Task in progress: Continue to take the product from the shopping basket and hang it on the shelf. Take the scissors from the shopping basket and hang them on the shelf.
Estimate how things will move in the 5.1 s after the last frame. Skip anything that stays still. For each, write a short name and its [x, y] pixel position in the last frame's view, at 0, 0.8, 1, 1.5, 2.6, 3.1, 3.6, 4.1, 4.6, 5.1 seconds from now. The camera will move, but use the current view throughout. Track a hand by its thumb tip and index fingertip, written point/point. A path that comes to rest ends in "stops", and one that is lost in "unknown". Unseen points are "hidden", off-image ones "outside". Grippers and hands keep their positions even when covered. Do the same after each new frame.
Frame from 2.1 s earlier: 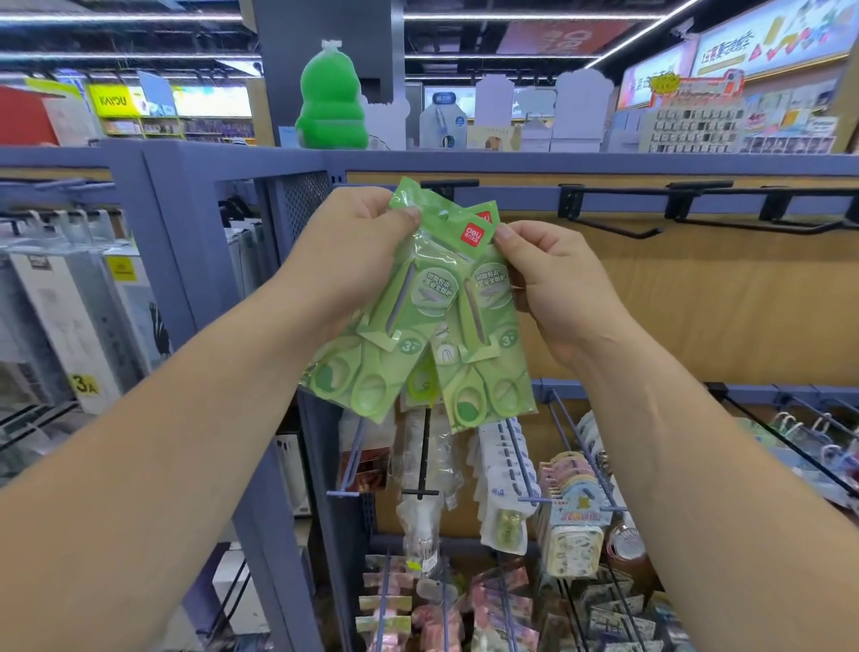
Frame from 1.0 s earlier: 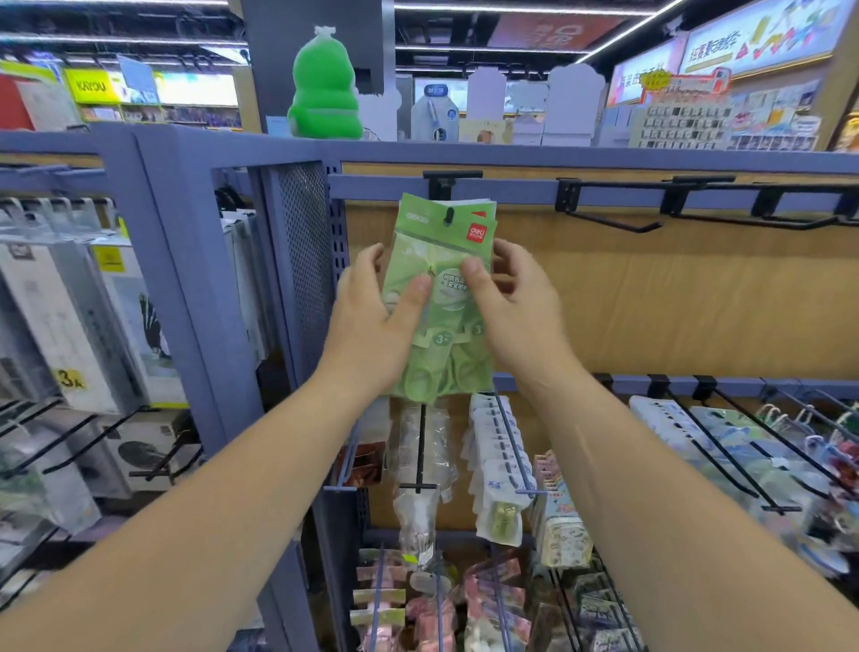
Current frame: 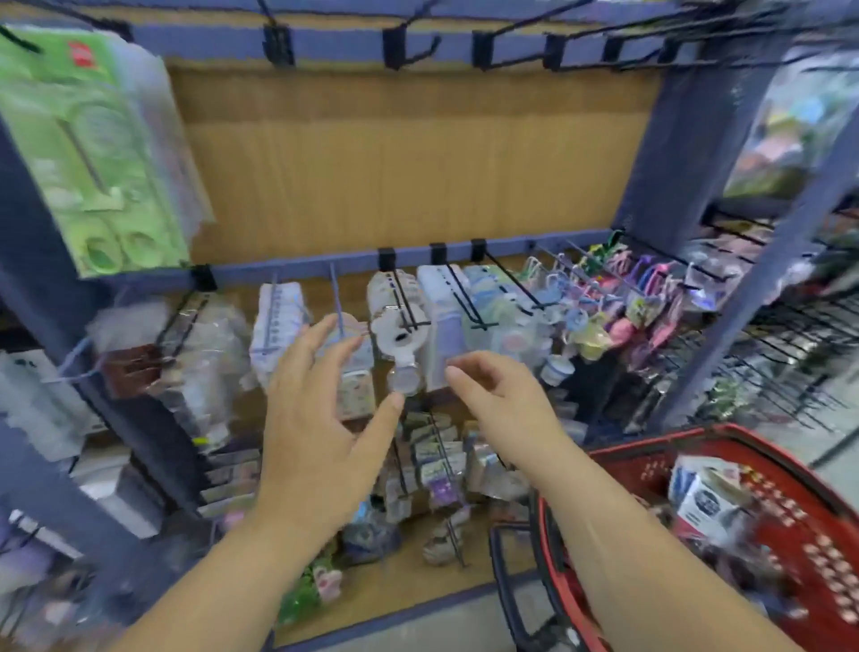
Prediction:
black-handled scissors pack: [709, 515] [709, 515] [709, 515] [709, 515] [717, 533] [699, 572] [703, 579] [678, 562] [672, 549] [673, 546]
black-handled scissors pack: hidden [614, 518] [614, 518] [614, 518] [628, 525] [625, 544] [627, 558] [621, 554] [637, 569] [643, 564]
left hand: [400, 385]/[368, 326] [620, 589]/[562, 518] [614, 590]/[565, 522] [632, 546]/[603, 511] [646, 553]/[599, 537] [641, 554]/[610, 556] [641, 568]/[626, 560] [638, 528]/[622, 551] [646, 567]/[616, 550] [645, 564]/[620, 545]
right hand: [444, 367]/[440, 372] [754, 628]/[762, 636] [690, 585]/[695, 591] [684, 562]/[700, 568] [707, 548]/[714, 559] [701, 585]/[703, 572] [703, 590]/[705, 579] [678, 573]/[683, 566] [661, 551]/[683, 563] [644, 561]/[651, 550]

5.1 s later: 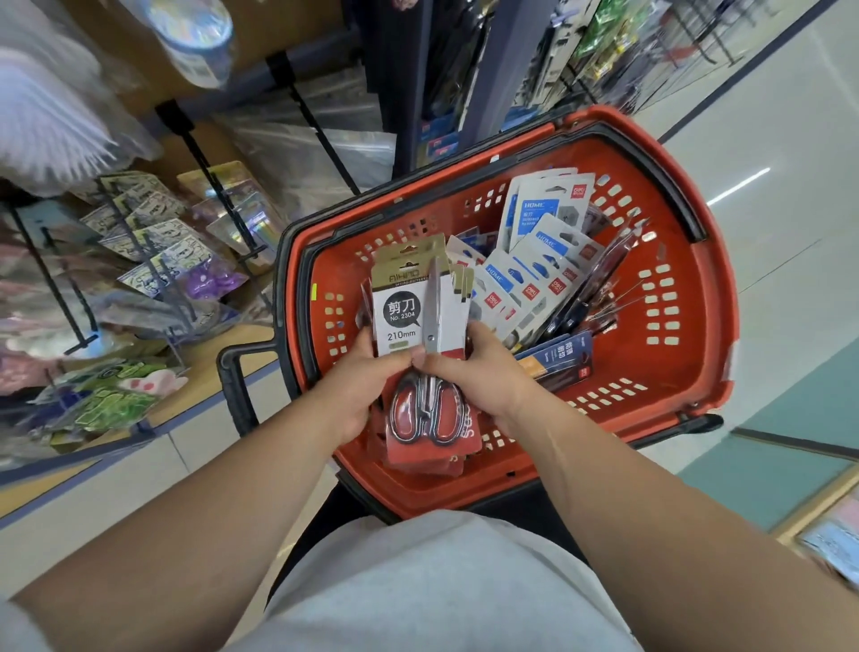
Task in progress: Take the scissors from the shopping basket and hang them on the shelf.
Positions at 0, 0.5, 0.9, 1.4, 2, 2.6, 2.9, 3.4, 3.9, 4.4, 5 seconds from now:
black-handled scissors pack: [459, 323] [455, 316] [493, 332] [359, 425] hidden hidden hidden hidden hidden hidden hidden
black-handled scissors pack: [423, 350] [414, 361] [403, 379] [208, 619] hidden hidden hidden hidden hidden hidden hidden
left hand: [423, 352]/[404, 324] [438, 342]/[410, 317] [471, 358]/[421, 315] [297, 505]/[255, 474] unknown
right hand: [411, 362]/[433, 331] [411, 396]/[443, 311] [496, 379]/[488, 313] [365, 421]/[342, 403] unknown

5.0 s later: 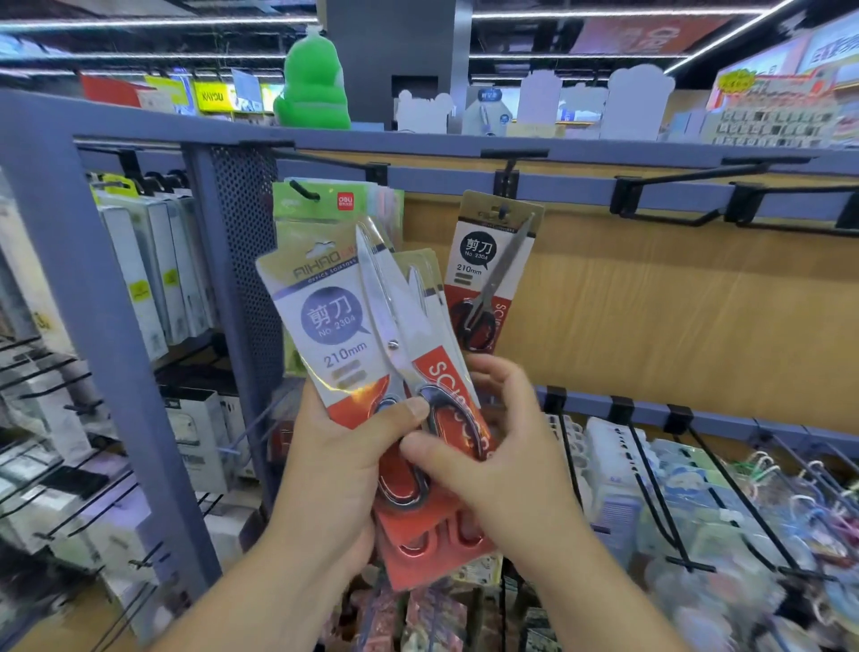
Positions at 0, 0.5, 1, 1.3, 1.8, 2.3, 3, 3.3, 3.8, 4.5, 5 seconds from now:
black-handled scissors pack: [376, 356] [447, 398] [474, 392] [471, 395] [530, 383] [518, 345] [494, 297] [493, 288] [496, 286] [496, 286] hidden
red-handled scissors pack: hidden hidden [418, 484] [414, 489] [394, 465] [366, 446] [358, 425] [377, 417] [407, 430] [494, 396] [517, 375]
red-handled scissors pack: hidden hidden hidden hidden hidden hidden hidden hidden hidden [402, 422] [379, 424]
red-handled scissors pack: hidden hidden hidden hidden hidden hidden hidden hidden hidden [338, 380] [301, 370]
red-handled scissors pack: hidden hidden [311, 371] [301, 374] [272, 365] [229, 342] [228, 321] [255, 314] [297, 319] [298, 357] [262, 341]
left hand: [426, 414]/[397, 347] [462, 445]/[413, 390] [457, 480]/[400, 410] [446, 484]/[394, 422] [414, 459]/[367, 415] [387, 440]/[335, 396] [379, 423]/[331, 379] [395, 422]/[349, 370] [432, 437]/[387, 377] [418, 423]/[419, 396] [364, 417]/[356, 392]
right hand: [402, 444]/[455, 361] [482, 450]/[489, 427] [500, 427]/[503, 419] [508, 431]/[499, 423] [594, 447]/[584, 436] [556, 418]/[552, 405] [508, 348]/[506, 347] [498, 338]/[498, 342] [400, 511]/[444, 394] [489, 452]/[503, 411] [513, 448]/[544, 431]

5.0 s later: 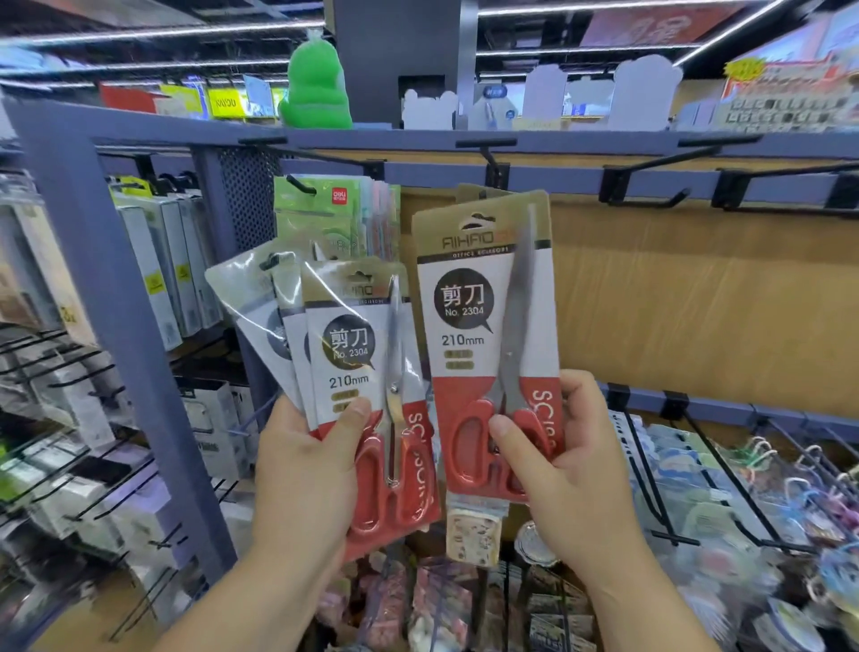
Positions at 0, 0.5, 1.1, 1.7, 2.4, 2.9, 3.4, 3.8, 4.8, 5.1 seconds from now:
red-handled scissors pack: [490, 347] [485, 317] [483, 276] [485, 265] [485, 265] [485, 265] hidden hidden hidden hidden
red-handled scissors pack: [372, 401] [345, 377] [347, 378] [426, 401] [488, 393] [479, 315] [466, 317] [480, 282] [462, 230] [462, 230]
red-handled scissors pack: [298, 350] [266, 330] [268, 329] [350, 351] [390, 407] [361, 376] [338, 358] [351, 374] [426, 390] [455, 393]
red-handled scissors pack: [262, 323] [224, 296] [223, 289] [311, 319] [311, 321] [288, 290] [267, 272] [282, 288] [357, 325] [368, 346]
left hand: [358, 394]/[349, 370] [331, 374]/[324, 354] [337, 380]/[330, 348] [411, 394]/[408, 369] [374, 385]/[386, 363] [335, 351]/[346, 328] [316, 338]/[327, 316] [328, 350]/[338, 323] [398, 362]/[403, 345] [380, 359]/[399, 341]
right hand: [491, 417]/[517, 400] [480, 352]/[497, 347] [488, 305]/[492, 318] [404, 476]/[442, 391] [486, 419]/[503, 395] [492, 362]/[504, 340] [480, 347]/[486, 337] [488, 297]/[498, 315] [431, 407]/[442, 373] [461, 403]/[467, 370]

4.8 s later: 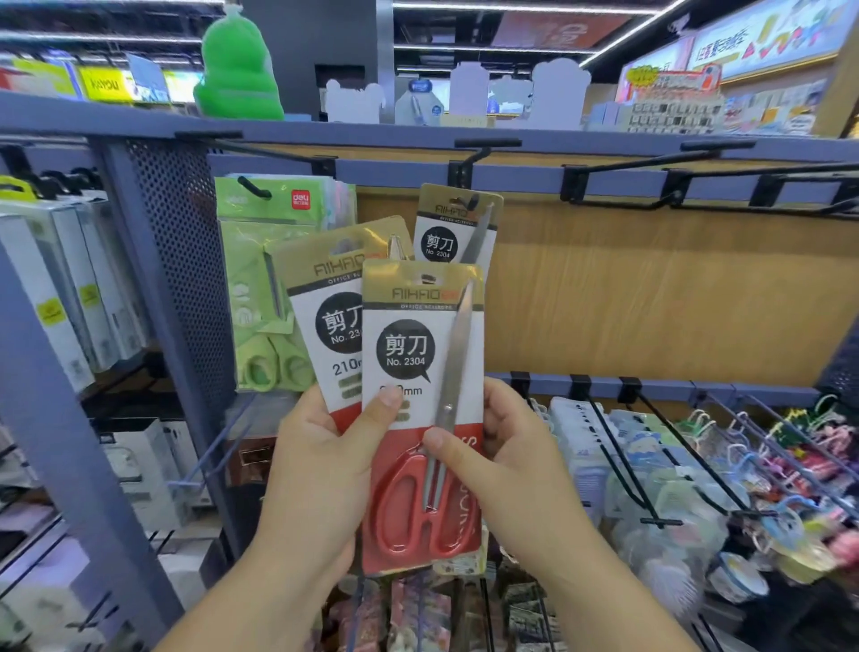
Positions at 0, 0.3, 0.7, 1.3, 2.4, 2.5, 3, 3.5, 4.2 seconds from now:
red-handled scissors pack: [423, 414] [454, 413] [493, 368] [487, 330] [478, 331] [477, 330] [508, 315] [515, 318] [516, 313]
red-handled scissors pack: [338, 350] [352, 372] [339, 383] [327, 376] [307, 361] [311, 363] [420, 336] [450, 342] [449, 337]
left hand: [390, 387]/[393, 367] [367, 385]/[386, 362] [318, 379]/[338, 367] [303, 373]/[319, 358] [286, 372]/[298, 349] [290, 373]/[302, 352] [390, 349]/[410, 331] [426, 348]/[441, 334] [425, 351]/[436, 330]
right hand: [429, 431]/[436, 393] [463, 423]/[463, 386] [509, 395]/[505, 363] [497, 347]/[501, 322] [481, 339]/[482, 331] [480, 340]/[479, 332] [513, 343]/[504, 344] [523, 354]/[506, 346] [520, 355]/[503, 346]

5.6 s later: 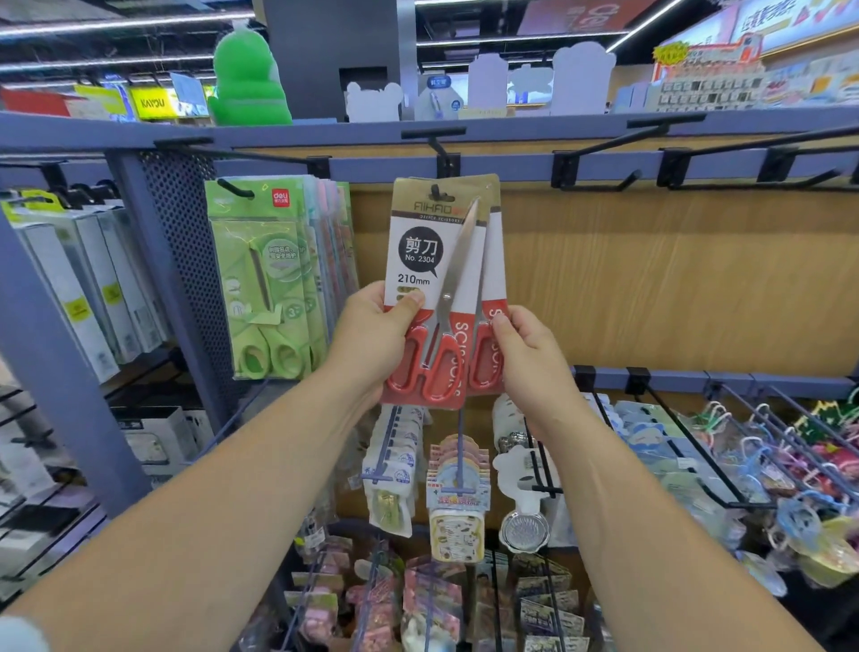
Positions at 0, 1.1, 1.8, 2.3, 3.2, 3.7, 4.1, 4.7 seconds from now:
red-handled scissors pack: [489, 289] [470, 291] hidden hidden hidden hidden hidden hidden
red-handled scissors pack: [432, 292] [434, 269] hidden hidden hidden hidden hidden hidden
left hand: [414, 293]/[422, 294] [434, 353]/[397, 304] outside outside outside outside outside outside
right hand: [498, 310]/[476, 319] [507, 343]/[510, 325] outside outside outside outside outside outside

